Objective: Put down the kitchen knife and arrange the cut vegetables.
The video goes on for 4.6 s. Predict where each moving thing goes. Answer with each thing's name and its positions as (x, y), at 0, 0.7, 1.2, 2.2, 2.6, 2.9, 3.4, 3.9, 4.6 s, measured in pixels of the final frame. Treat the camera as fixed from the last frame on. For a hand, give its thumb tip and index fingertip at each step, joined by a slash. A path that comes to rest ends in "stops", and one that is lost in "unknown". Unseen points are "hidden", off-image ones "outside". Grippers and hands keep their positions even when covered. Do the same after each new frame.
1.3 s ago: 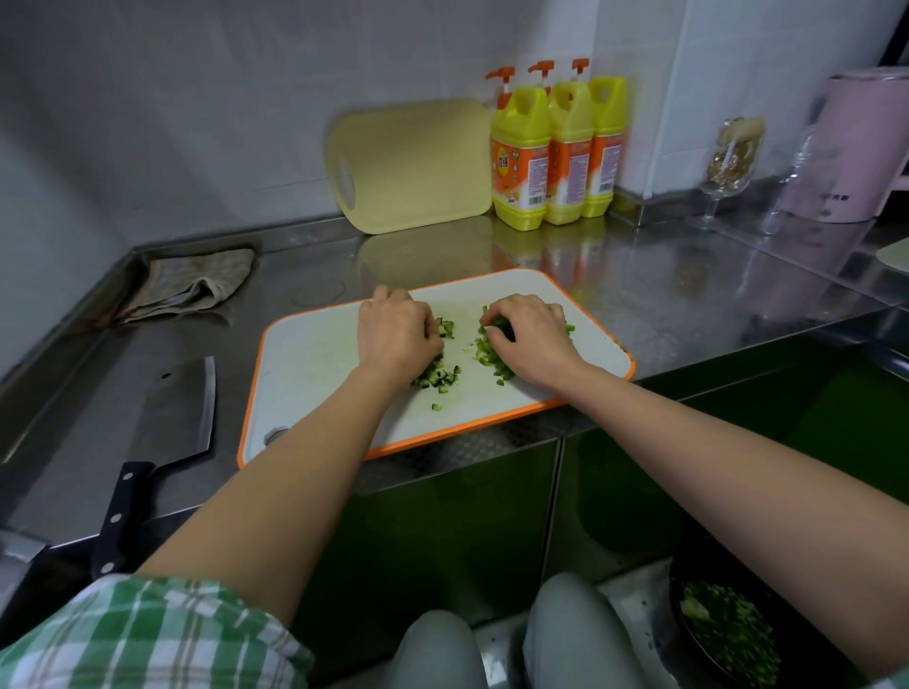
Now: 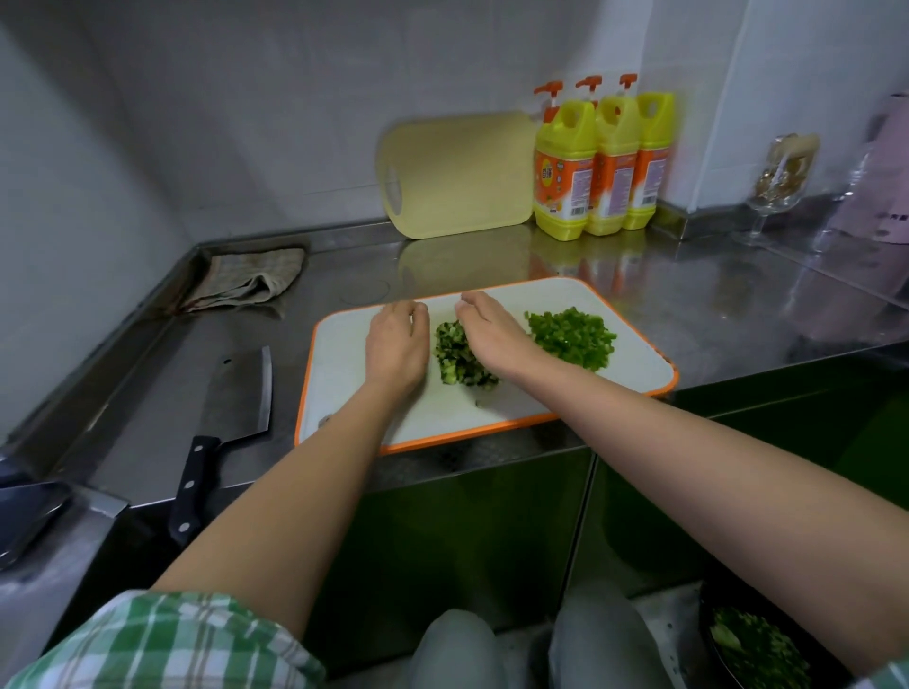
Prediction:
pile of diced cucumber: (460, 355) (441, 355) (427, 349) (445, 356) (443, 356) (425, 355) (444, 358) (452, 356) (463, 353)
left hand: (416, 306)/(420, 319) (382, 305)/(410, 311) (381, 315)/(412, 323) (380, 288)/(411, 298) (396, 351)/(411, 331) (395, 353)/(408, 336) (406, 330)/(425, 324) (498, 365)/(485, 364) (474, 345)/(471, 340)
right hand: (464, 303)/(461, 304) (446, 307)/(450, 313) (447, 324)/(481, 319) (444, 296)/(435, 313) (475, 300)/(478, 303) (434, 320)/(457, 316) (461, 319)/(458, 311) (502, 347)/(493, 343) (507, 320)/(503, 321)

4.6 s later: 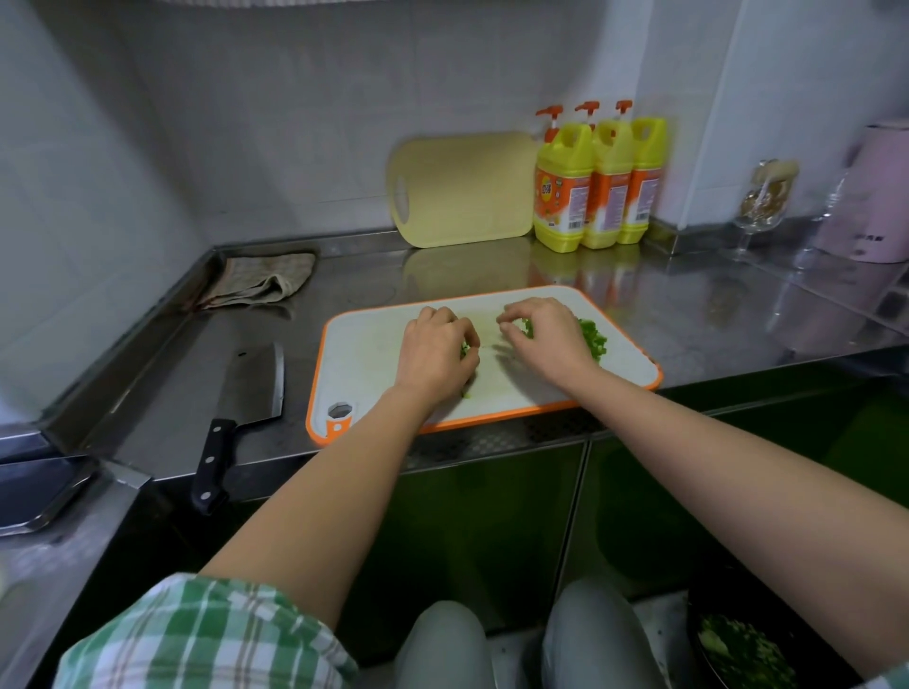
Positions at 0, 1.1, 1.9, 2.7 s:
pile of diced cucumber: (464, 351) hidden (444, 354) (442, 355)
left hand: (474, 342)/(472, 339) (489, 357)/(484, 355) (545, 355)/(547, 353) (414, 343)/(419, 341)
right hand: (505, 320)/(502, 321) (546, 369)/(547, 372) (580, 387)/(587, 390) (462, 341)/(455, 340)

